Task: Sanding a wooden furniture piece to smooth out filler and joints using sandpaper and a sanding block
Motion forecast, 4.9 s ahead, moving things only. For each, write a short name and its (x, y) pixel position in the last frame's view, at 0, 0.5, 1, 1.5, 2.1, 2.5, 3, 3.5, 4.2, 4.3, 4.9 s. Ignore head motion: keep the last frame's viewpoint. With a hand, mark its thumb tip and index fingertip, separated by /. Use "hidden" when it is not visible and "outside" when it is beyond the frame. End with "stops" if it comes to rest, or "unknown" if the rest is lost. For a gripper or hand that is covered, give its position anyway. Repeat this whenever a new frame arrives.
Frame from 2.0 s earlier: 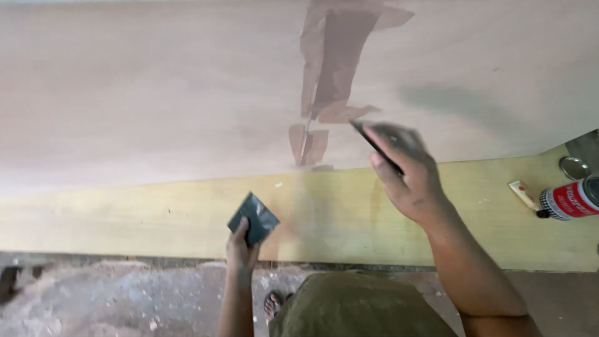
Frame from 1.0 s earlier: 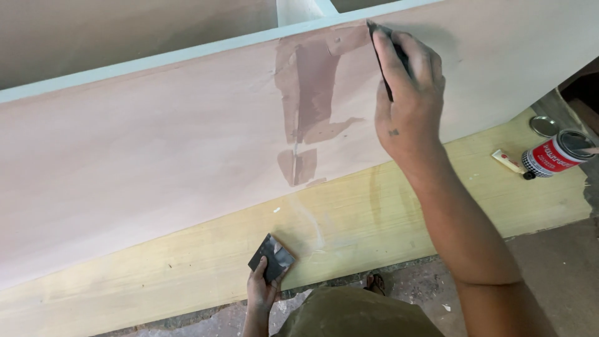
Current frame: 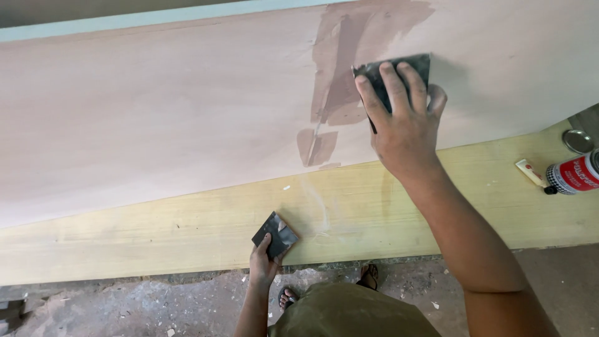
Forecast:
square metal scraper with filler blob: (275, 236) (284, 238) (299, 246) (297, 235) (306, 230) (338, 245) (277, 300) outside outside outside outside
dark square metal scraper: (393, 82) (367, 155) (345, 228) (346, 237) (349, 246) (372, 264) (333, 237) outside (18, 307) outside outside
left hand: (269, 234)/(270, 230) (275, 237)/(282, 236) (290, 238)/(296, 234) (284, 232)/(292, 218) (288, 230)/(296, 210) (321, 245)/(329, 233) (267, 312)/(267, 288) outside outside outside outside
right hand: (376, 100)/(361, 79) (368, 170)/(345, 150) (345, 239)/(332, 230) (343, 256)/(330, 237) (365, 253)/(335, 254) (388, 276)/(374, 280) (344, 244)/(330, 229) (197, 331)/(176, 323) (16, 318)/(7, 304) outside outside

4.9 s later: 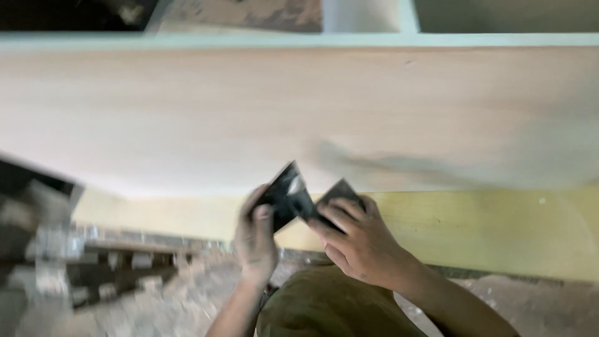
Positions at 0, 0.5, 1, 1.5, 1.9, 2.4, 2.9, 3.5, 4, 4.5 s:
square metal scraper with filler blob: (283, 198) (215, 176) (203, 168) (206, 175) (180, 191) (167, 194) (158, 207) (158, 201) (170, 204) (161, 214)
dark square metal scraper: (338, 204) (440, 80) (453, 90) (396, 99) (426, 121) (414, 104) (376, 166) (377, 162) (364, 175) (369, 171)
left hand: (262, 211)/(262, 191) (192, 169)/(203, 155) (176, 165)/(186, 147) (181, 169)/(192, 153) (150, 187)/(167, 174) (138, 190)/(152, 173) (134, 202)/(150, 187) (131, 193)/(148, 178) (146, 198)/(159, 184) (137, 210)/(151, 192)
right hand: (323, 242)/(310, 223) (388, 118)/(404, 85) (419, 118)/(428, 87) (361, 127)/(363, 91) (397, 146)/(411, 115) (384, 133)/(383, 105) (350, 182)/(359, 164) (375, 176)/(385, 154) (345, 187)/(352, 170) (352, 182)/(356, 167)

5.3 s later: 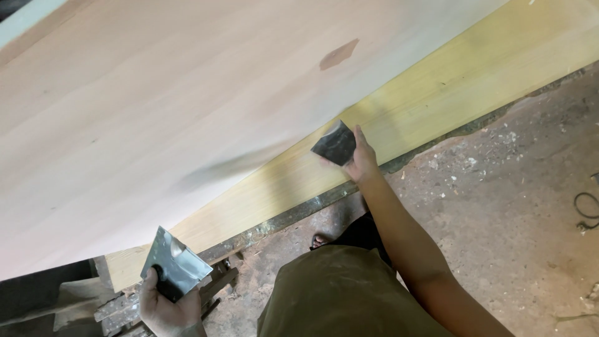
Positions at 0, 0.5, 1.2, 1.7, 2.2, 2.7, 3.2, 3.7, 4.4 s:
square metal scraper with filler blob: (175, 264) (180, 269) (198, 244) (195, 252) (230, 226) (339, 200) (379, 226) (401, 226) (426, 227)
dark square metal scraper: (334, 143) (330, 137) (337, 142) (328, 133) (365, 130) (369, 226) (405, 204) (444, 234) (541, 199)
left hand: (150, 274)/(154, 252) (156, 278)/(162, 254) (175, 250)/(180, 240) (172, 258)/(174, 247) (209, 227)/(219, 212) (326, 196)/(341, 196) (356, 225)/(357, 221) (432, 264)/(425, 241) (417, 228)/(418, 220)
right hand: (357, 126)/(343, 131) (341, 133)/(339, 126) (348, 135)/(344, 134) (339, 127)/(335, 128) (379, 128)/(378, 121) (361, 254)/(358, 247) (409, 207)/(396, 200) (430, 217)/(427, 220) (553, 205)/(553, 197)

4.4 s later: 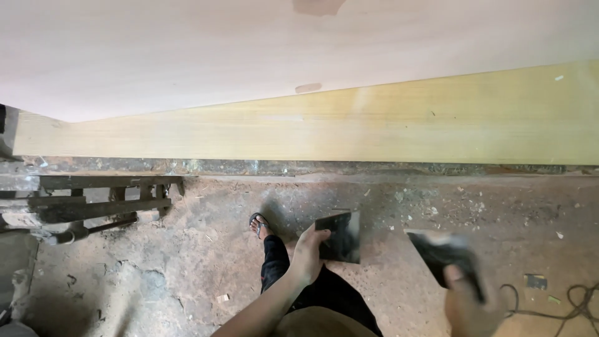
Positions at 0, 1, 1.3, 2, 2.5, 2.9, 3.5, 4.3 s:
square metal scraper with filler blob: (338, 237) (424, 190) (483, 195) outside outside outside outside outside
dark square metal scraper: (442, 257) (444, 295) outside outside outside outside outside outside
left hand: (329, 234)/(335, 228) (422, 181)/(428, 164) (482, 173)/(484, 174) (576, 188)/outside (556, 170)/(587, 146) (583, 134)/(578, 115) outside (594, 205)/(580, 182)
right hand: (449, 268)/(451, 260) (452, 300)/(452, 289) outside outside outside outside outside outside

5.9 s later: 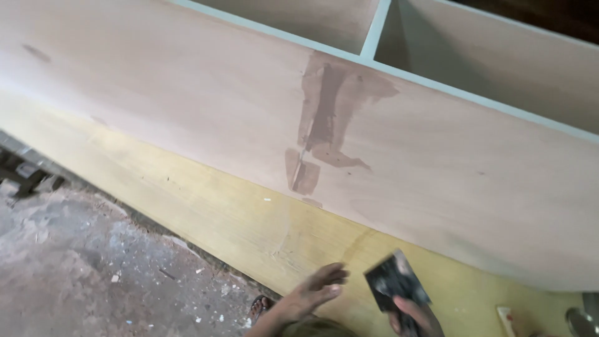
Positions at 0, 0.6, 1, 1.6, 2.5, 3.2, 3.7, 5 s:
square metal scraper with filler blob: (396, 282) (271, 199) (280, 219) (273, 209) (265, 274) outside outside (142, 328)
dark square metal scraper: (408, 325) (354, 297) (337, 270) (319, 250) (322, 327) outside outside outside
left hand: (338, 291)/(343, 264) (258, 193)/(263, 212) (267, 208)/(279, 211) (253, 201)/(272, 202) (247, 275)/(260, 269) outside/(203, 334) outside/(95, 335) (118, 335)/(141, 313)
right hand: (396, 298)/(398, 330) (359, 289)/(356, 279) (345, 266)/(339, 256) (339, 241)/(320, 235) outside/(331, 323) outside outside outside

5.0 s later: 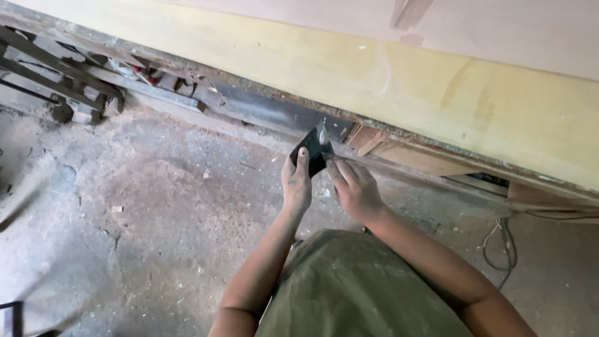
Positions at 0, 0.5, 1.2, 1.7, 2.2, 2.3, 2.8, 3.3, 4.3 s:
square metal scraper with filler blob: (313, 149) (318, 150) (336, 160) (346, 161) (345, 161) (345, 161) (344, 161) (338, 168) (349, 147)
dark square metal scraper: (331, 158) (341, 161) (348, 172) (354, 177) (355, 180) (358, 171) (356, 171) (356, 168) (307, 185)
left hand: (301, 152)/(303, 143) (309, 146)/(313, 140) (323, 158)/(327, 151) (336, 158)/(342, 154) (334, 157)/(342, 156) (333, 158)/(341, 158) (336, 158)/(342, 161) (337, 165)/(339, 156) (313, 206)/(314, 195)
right hand: (335, 175)/(328, 165) (338, 176)/(335, 171) (347, 186)/(344, 178) (353, 191)/(351, 185) (350, 197)/(348, 193) (356, 184)/(353, 177) (353, 185)/(350, 178) (356, 179)/(347, 166) (357, 129)/(348, 150)

